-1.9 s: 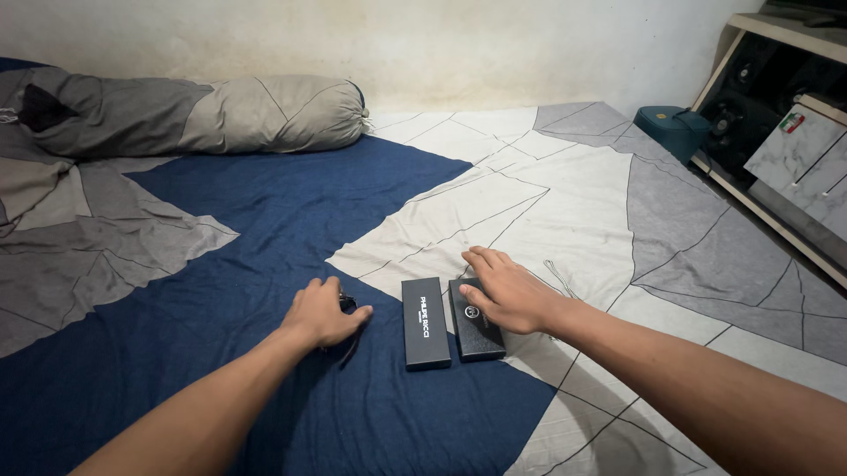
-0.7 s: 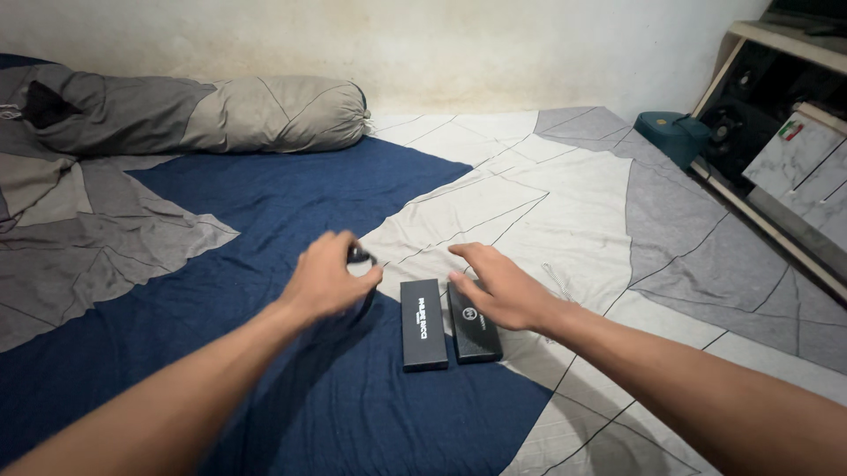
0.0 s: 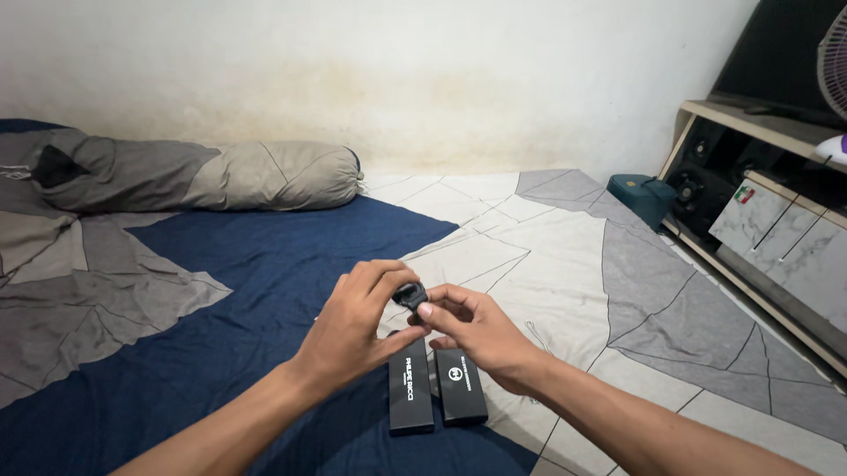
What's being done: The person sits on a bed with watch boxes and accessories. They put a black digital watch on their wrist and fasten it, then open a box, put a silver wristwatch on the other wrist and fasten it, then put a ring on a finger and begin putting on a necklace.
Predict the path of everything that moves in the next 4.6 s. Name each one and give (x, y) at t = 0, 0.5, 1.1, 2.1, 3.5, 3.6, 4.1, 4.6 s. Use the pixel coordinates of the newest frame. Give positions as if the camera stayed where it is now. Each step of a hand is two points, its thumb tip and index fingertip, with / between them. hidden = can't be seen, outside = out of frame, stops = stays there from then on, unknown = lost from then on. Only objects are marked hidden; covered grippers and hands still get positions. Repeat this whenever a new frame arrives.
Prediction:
black digital watch: (410, 295) (435, 269) (444, 267) (295, 384) (271, 401) (280, 404) (333, 418) (339, 350)
left hand: (421, 333)/(414, 282) (407, 325)/(408, 283) (393, 326)/(403, 279) (405, 327)/(423, 279) (423, 403)/(429, 365) (437, 435)/(450, 414) (484, 388)/(508, 411) (430, 310)/(456, 352)
right hand: (424, 307)/(414, 311) (445, 291)/(440, 282) (449, 289)/(443, 282) (318, 407)/(315, 404) (293, 443)/(268, 365) (290, 431)/(275, 373) (330, 403)/(296, 401) (365, 377)/(317, 352)

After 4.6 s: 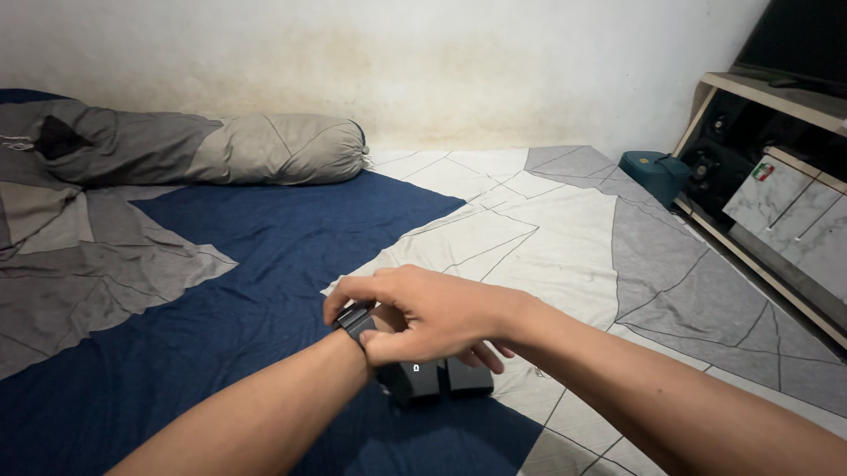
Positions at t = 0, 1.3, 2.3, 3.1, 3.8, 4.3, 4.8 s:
black digital watch: (357, 320) (332, 326) (343, 328) (354, 355) (329, 357) (302, 305) (302, 288)
left hand: (449, 281)/(474, 324) (432, 298)/(424, 293) (479, 381)/(483, 408) (404, 281)/(402, 266) (415, 294)/(419, 274) (492, 271)/(492, 287) (490, 257)/(491, 269)
right hand: (386, 348)/(334, 323) (367, 367)/(347, 334) (366, 359)/(320, 318) (372, 385)/(320, 324) (366, 396)/(300, 325) (333, 384)/(307, 307) (340, 363)/(360, 346)

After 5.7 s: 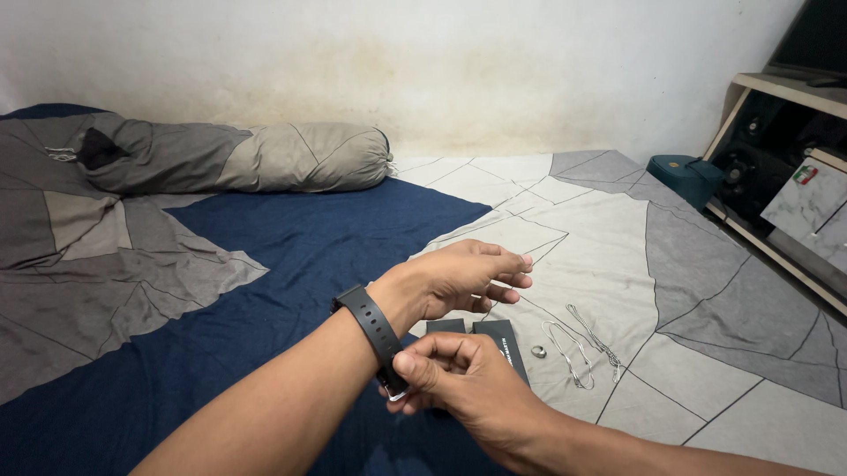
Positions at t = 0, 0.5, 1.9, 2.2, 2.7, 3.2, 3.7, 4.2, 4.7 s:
black digital watch: (360, 309) (356, 300) (361, 299) (357, 296) (344, 301) (353, 299) (368, 299) (372, 306) (361, 307)
left hand: (528, 264)/(529, 276) (526, 255)/(528, 268) (525, 243)/(523, 257) (530, 248)/(527, 259) (528, 234)/(525, 245) (513, 247)/(511, 256) (508, 251)/(506, 258) (496, 251)/(499, 255) (484, 241)/(486, 248)
right hand: (404, 359)/(394, 374) (404, 355)/(400, 354) (414, 350)/(412, 337) (417, 347)/(413, 346) (415, 333)/(410, 339) (413, 332)/(402, 346) (412, 333)/(409, 348) (407, 337)/(413, 361) (411, 357)/(403, 354)

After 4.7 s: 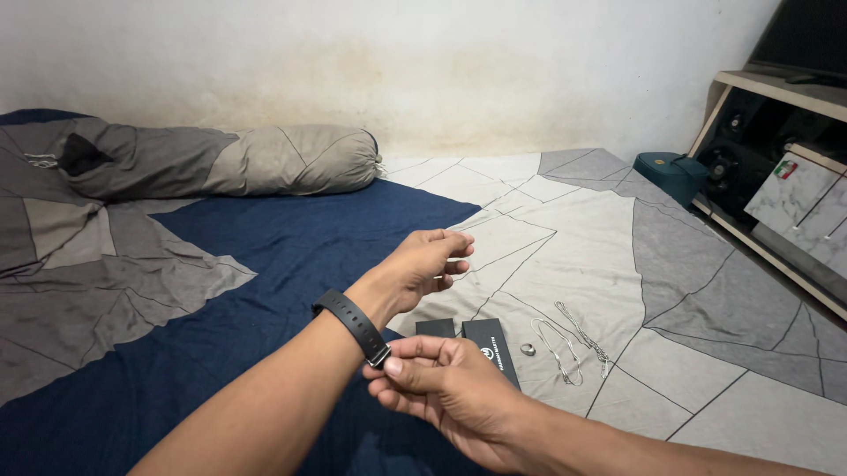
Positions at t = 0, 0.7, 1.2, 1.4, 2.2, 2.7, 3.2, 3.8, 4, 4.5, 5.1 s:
black digital watch: (339, 309) (337, 314) (342, 307) (354, 305) (340, 318) (338, 290) (342, 302) (330, 293) (331, 289) (329, 290) (334, 302)
left hand: (467, 241)/(469, 247) (475, 240)/(471, 241) (485, 204)/(485, 209) (475, 183)/(478, 191) (516, 208)/(509, 208) (430, 135)/(436, 142) (496, 191)/(490, 194) (453, 157)/(454, 167) (462, 154)/(463, 162) (464, 158)/(463, 169) (457, 163)/(456, 174)
right hand: (389, 359)/(382, 356) (406, 375)/(394, 358) (389, 369)/(382, 380) (394, 360)/(389, 368) (383, 375)/(377, 382) (393, 348)/(384, 365) (393, 359)/(388, 369) (375, 335)/(379, 352) (374, 328)/(384, 351) (389, 343)/(374, 345) (380, 355)/(380, 358)

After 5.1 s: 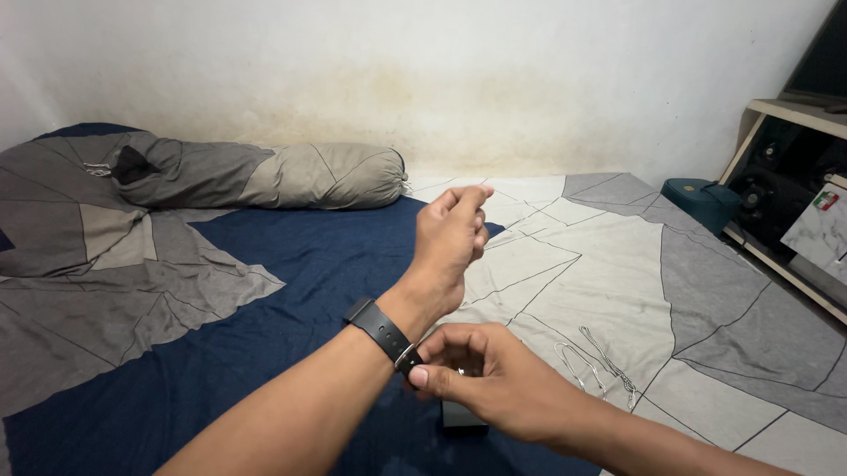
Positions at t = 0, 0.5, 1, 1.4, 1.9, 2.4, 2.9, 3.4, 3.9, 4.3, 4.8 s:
black digital watch: (369, 319) (388, 336) (398, 339) (400, 340) (401, 340) (400, 340) (398, 340) (395, 348) (420, 404) (412, 398) (414, 401)
left hand: (489, 190)/(487, 199) (466, 215)/(473, 219) (470, 223)/(476, 231) (471, 224)/(476, 237) (470, 225)/(474, 237) (468, 233)/(473, 246) (462, 225)/(470, 237) (478, 237)/(480, 248) (541, 389)/(524, 369) (536, 364)/(520, 346) (546, 360)/(531, 354)
right hand: (412, 373)/(410, 376) (421, 362)/(429, 359) (424, 350)/(428, 350) (422, 347)/(430, 346) (424, 345)/(432, 349) (419, 332)/(429, 344) (422, 352)/(434, 342) (427, 379)/(438, 296) (445, 455)/(388, 380) (421, 429)/(387, 370) (425, 424)/(388, 368)

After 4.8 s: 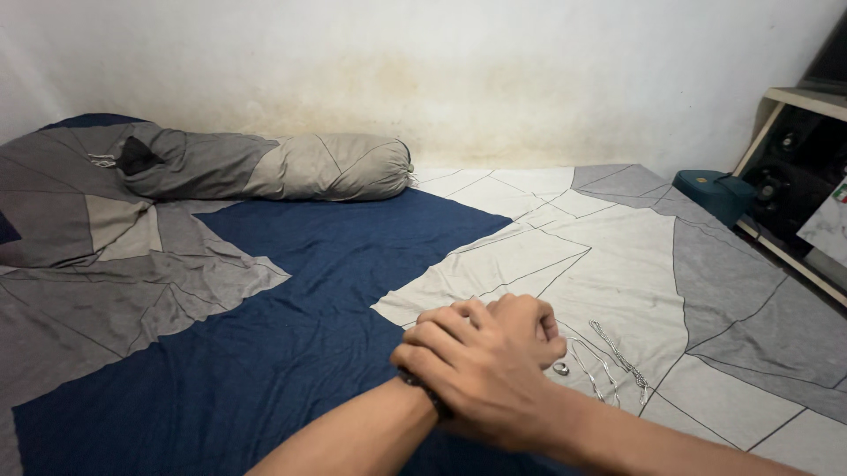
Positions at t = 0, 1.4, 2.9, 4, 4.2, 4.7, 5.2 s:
black digital watch: (423, 393) hidden (330, 373) (389, 382) (396, 380) (354, 375) (315, 387)
black Philipe Ricci box lid: (470, 381) (470, 381) (470, 381) (486, 380) (490, 380) (480, 369) (431, 381)
left hand: (559, 353)/(543, 346) (485, 358)/(472, 347) (439, 353)/(437, 318) (495, 437)/(483, 323) (487, 444)/(488, 329) (478, 413)/(471, 306) (430, 432)/(431, 327)
right hand: (434, 417)/(396, 358) (395, 417)/(360, 343) (446, 365)/(438, 297) (548, 373)/(547, 363) (545, 372)/(546, 364) (544, 378)/(544, 371) (517, 382)/(516, 369)

